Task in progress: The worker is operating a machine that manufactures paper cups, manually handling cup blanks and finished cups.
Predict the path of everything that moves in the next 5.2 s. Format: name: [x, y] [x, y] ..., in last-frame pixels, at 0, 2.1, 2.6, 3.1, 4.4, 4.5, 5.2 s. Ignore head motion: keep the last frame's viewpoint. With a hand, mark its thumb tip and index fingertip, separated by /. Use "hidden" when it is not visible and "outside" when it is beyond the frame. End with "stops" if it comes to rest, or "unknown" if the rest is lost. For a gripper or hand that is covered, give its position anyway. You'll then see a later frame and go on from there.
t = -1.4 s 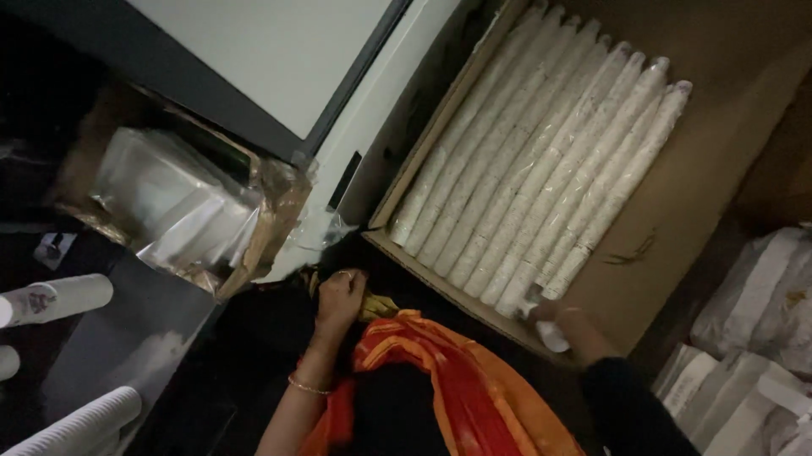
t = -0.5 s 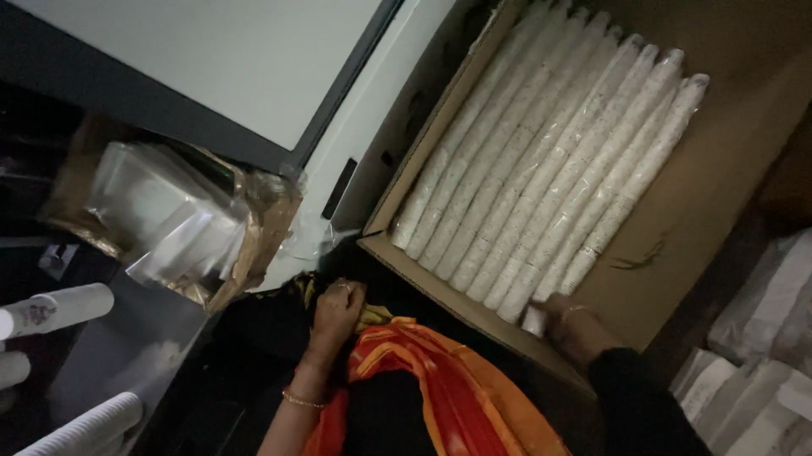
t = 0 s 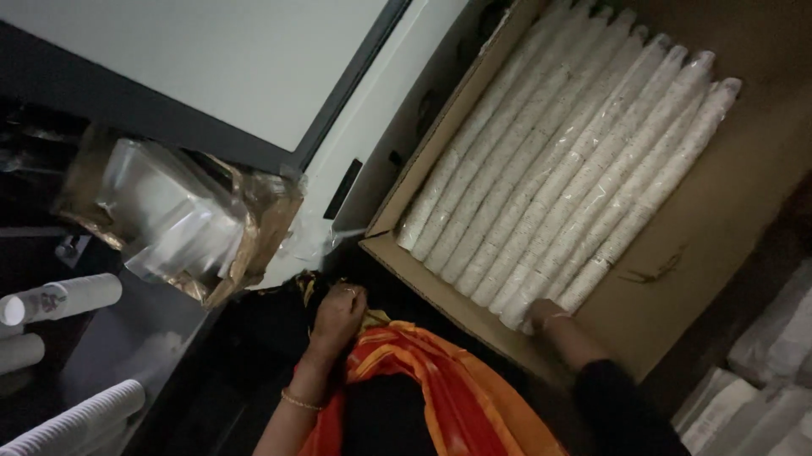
right hand: [516, 323]/[526, 309] outside unknown

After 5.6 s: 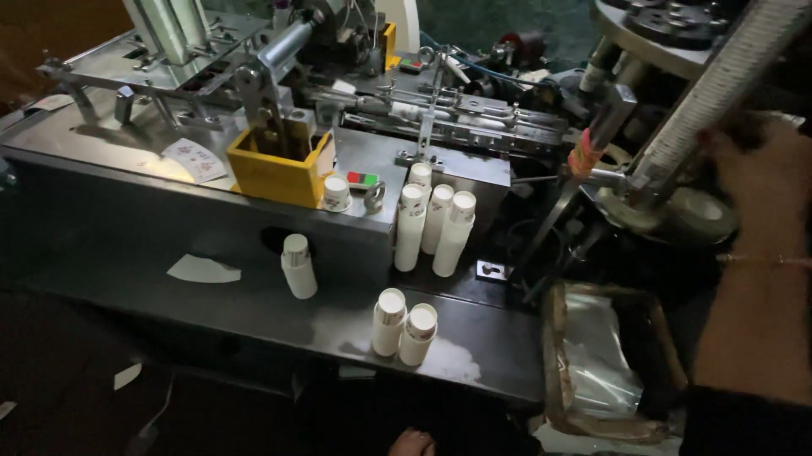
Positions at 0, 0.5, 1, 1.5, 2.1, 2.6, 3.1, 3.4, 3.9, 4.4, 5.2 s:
stack of printed paper cups: [713, 95] [699, 122] [679, 160] [466, 339] [482, 304] [480, 285] [473, 287] [471, 289] [450, 297] stops
small stack of printed paper cups: hidden hidden hidden hidden hidden hidden hidden hidden [492, 272] [475, 269] [475, 269]

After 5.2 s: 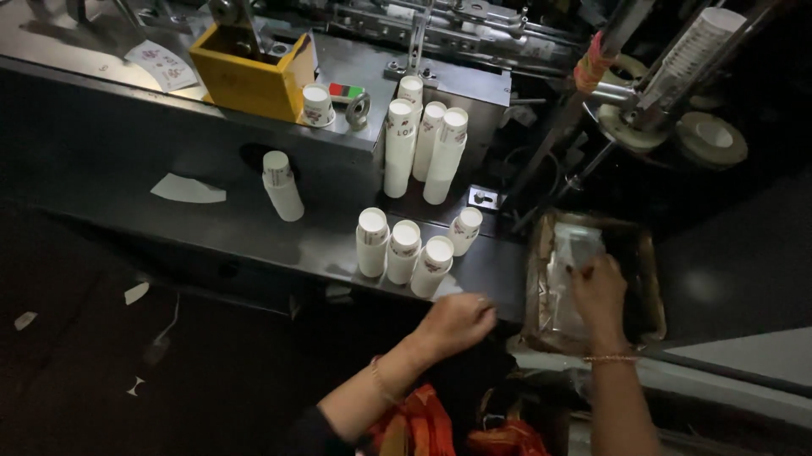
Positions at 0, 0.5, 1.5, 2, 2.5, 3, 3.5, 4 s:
stack of printed paper cups: [431, 266] [431, 266] [431, 266] [431, 266] [431, 266] [431, 266] [447, 332] [460, 391]
clear plastic sleeve bag: [574, 272] [576, 285] [582, 351] [506, 344] [467, 364] [479, 304] [446, 330] [462, 387]
left hand: [492, 312]/[488, 312] [575, 298]/[572, 288] [553, 278]/[562, 289] [474, 324]/[482, 317] [441, 324]/[447, 335] [423, 289]/[428, 288] [417, 304]/[421, 305] [475, 339]/[483, 320]
right hand: [575, 269]/[580, 268] [594, 280]/[594, 277] [606, 334]/[595, 339] [509, 338]/[499, 346] [465, 343]/[471, 344] [455, 258]/[458, 262] [451, 284]/[449, 277] [505, 333]/[503, 325]

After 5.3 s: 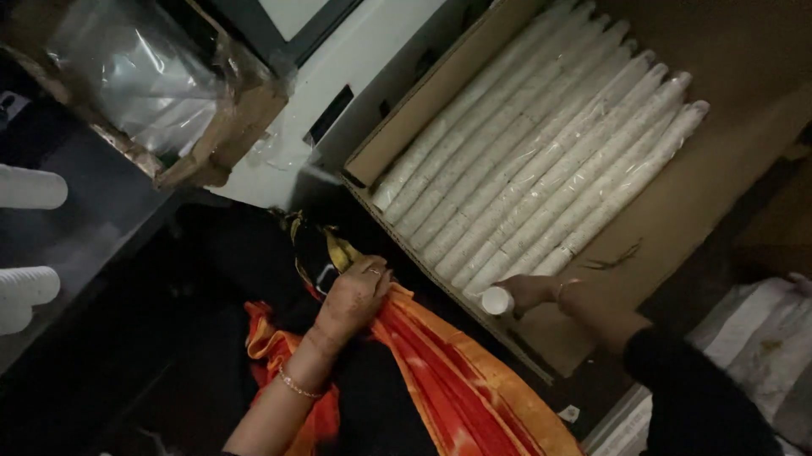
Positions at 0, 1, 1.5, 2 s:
left hand: [390, 274]/[385, 271] [402, 278]/[402, 270] [388, 284]/[391, 275] [339, 314]/[334, 317]
right hand: [516, 321]/[486, 293] [514, 315]/[513, 289] [505, 333]/[492, 312] [435, 307]/[437, 296]

